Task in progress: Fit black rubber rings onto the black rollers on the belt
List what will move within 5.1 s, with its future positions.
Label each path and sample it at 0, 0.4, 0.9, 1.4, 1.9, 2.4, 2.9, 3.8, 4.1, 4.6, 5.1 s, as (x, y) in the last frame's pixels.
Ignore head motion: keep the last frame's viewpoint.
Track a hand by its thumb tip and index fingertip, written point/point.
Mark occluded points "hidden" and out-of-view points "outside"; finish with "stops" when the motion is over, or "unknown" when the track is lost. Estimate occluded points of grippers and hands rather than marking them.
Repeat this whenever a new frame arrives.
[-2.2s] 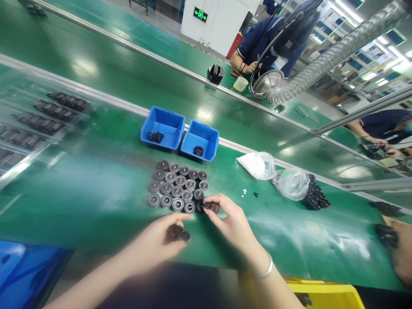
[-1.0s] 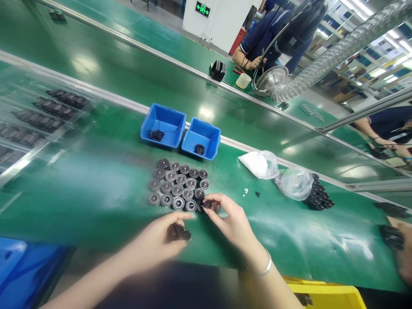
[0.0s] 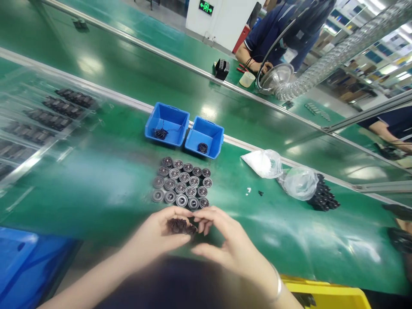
bunch of black rubber rings: (180, 227) (175, 225) (172, 224) (173, 223) (155, 221) (154, 224) (159, 226) (162, 225) (148, 215) (147, 214) (149, 217)
left hand: (190, 238)/(192, 217) (187, 235)/(184, 221) (181, 230)/(183, 216) (182, 230)/(183, 218) (168, 225)/(174, 214) (161, 228)/(171, 215) (163, 236)/(171, 220) (166, 236)/(168, 223) (152, 222)/(157, 207) (153, 221)/(158, 205) (155, 223)/(158, 213)
right hand: (196, 245)/(196, 214) (195, 230)/(196, 223) (196, 207)/(190, 200) (174, 249)/(174, 215) (191, 207)/(180, 199) (183, 204)/(173, 196) (183, 204)/(173, 196) (161, 236)/(159, 212) (175, 200)/(170, 198) (169, 199)/(158, 192) (144, 238)/(139, 210)

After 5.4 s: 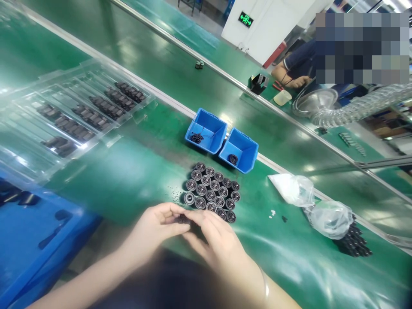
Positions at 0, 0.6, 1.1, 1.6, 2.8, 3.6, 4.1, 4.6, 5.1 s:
bunch of black rubber rings: (183, 220) (169, 203) (169, 203) (170, 204) hidden hidden hidden hidden hidden
batch of grey-faced black rollers: (211, 190) (211, 190) (211, 190) (211, 190) (212, 194) (276, 247) (313, 279) (375, 297) (381, 285)
left hand: (189, 226)/(187, 217) (177, 207)/(174, 199) (178, 208)/(176, 201) (178, 209)/(176, 201) (66, 116)/(49, 109) (235, 249)/(267, 227) (323, 304)/(341, 277) outside/(405, 303) outside
right hand: (189, 236)/(184, 215) (202, 202)/(197, 197) (194, 202)/(187, 195) (192, 201)/(189, 193) (236, 213)/(242, 190) (239, 258)/(255, 220) (325, 307)/(347, 278) (396, 308)/(409, 299) outside/(410, 295)

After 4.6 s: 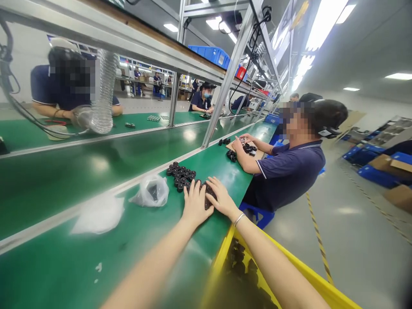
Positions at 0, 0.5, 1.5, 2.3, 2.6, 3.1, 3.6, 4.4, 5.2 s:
batch of grey-faced black rollers: (207, 196) (208, 182) hidden hidden hidden hidden hidden hidden hidden
cluster of black rollers: (181, 175) (181, 175) (193, 172) (197, 167) stops
handful of black rollers: hidden hidden hidden hidden hidden hidden outside outside (265, 296)
left hand: (210, 208)/(205, 188) (212, 200)/(212, 185) (187, 169)/(176, 163) (198, 175)/(184, 163) (200, 182)/(189, 164) (194, 205)/(184, 185) outside/(245, 279) (238, 301)/(229, 283) outside/(272, 279)
right hand: (207, 196)/(206, 183) (212, 180)/(211, 174) (205, 173)/(210, 164) (208, 168)/(212, 163) (209, 167)/(212, 163) (214, 178)/(216, 172) unknown

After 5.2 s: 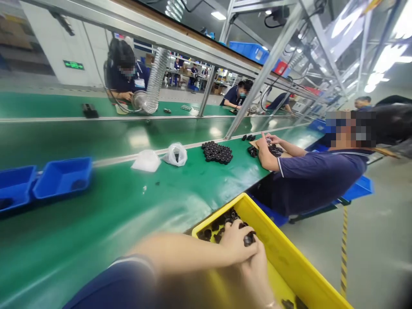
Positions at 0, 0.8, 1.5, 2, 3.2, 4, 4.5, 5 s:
handful of black rollers: (248, 237) (75, 219) (62, 215) (66, 216) (39, 209) stops
black roller with tab: hidden hidden hidden hidden (116, 196) (115, 193) (98, 197) (98, 197)
black roller with tab: hidden hidden hidden hidden (93, 204) (103, 199) (102, 211) (99, 210)
left hand: (259, 246)/(256, 232) (87, 223)/(84, 203) (75, 231)/(51, 207) (60, 232)/(28, 206) (96, 209)/(95, 199) (101, 217)/(94, 205) (82, 219)/(82, 211) (79, 230)/(71, 216)
right hand: (251, 234)/(246, 229) (92, 207)/(97, 197) (87, 200)/(86, 187) (97, 200)/(95, 189) (114, 200)/(110, 194) (118, 200)/(112, 188) (101, 213)/(99, 207) (93, 221)/(87, 209)

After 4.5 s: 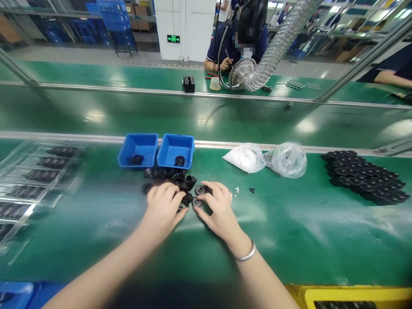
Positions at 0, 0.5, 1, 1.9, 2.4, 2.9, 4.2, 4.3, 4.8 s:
black roller with tab: (200, 190) (200, 190) (201, 185) (212, 175) stops
black roller with tab: hidden hidden (182, 211) (183, 216) (184, 215) (195, 209) hidden hidden hidden
black roller with tab: hidden hidden hidden hidden hidden (175, 218) (177, 215) (179, 219) (188, 218)
left hand: (186, 205)/(185, 196) (182, 215)/(178, 198) (183, 212)/(184, 204) (171, 211)/(185, 199) (167, 216)/(171, 207) (174, 222)/(178, 212) (178, 221)/(180, 211) (180, 223)/(182, 214) (179, 206)/(186, 196)
right hand: (198, 205)/(198, 199) (193, 211)/(191, 198) (200, 209)/(193, 197) (184, 220)/(182, 212) (184, 221)/(185, 210) (190, 211)/(191, 199) (195, 200)/(189, 195) (198, 206)/(191, 201) (200, 205)/(196, 195)

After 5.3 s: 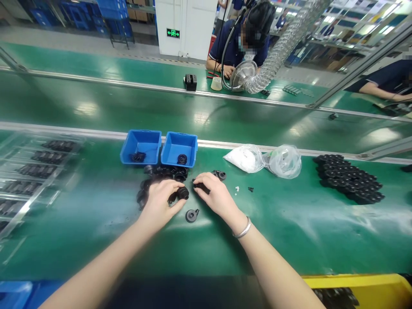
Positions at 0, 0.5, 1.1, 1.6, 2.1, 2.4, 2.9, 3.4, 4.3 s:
black roller with tab: hidden hidden (179, 177) (179, 177) (185, 184) (189, 189) (183, 189) (187, 188) (185, 199)
left hand: (183, 197)/(184, 188) (192, 196)/(193, 191) (170, 192)/(174, 185) (175, 199)/(177, 196) (176, 204)/(179, 193) (172, 205)/(174, 191) (163, 197)/(169, 194) (162, 217)/(175, 210) (151, 210)/(155, 203)
right hand: (197, 187)/(194, 184) (202, 186)/(201, 184) (199, 194)/(193, 184) (187, 194)/(183, 183) (189, 184)/(184, 185) (195, 187)/(189, 188) (187, 193)/(180, 188) (187, 193)/(183, 187) (178, 177)/(180, 176)

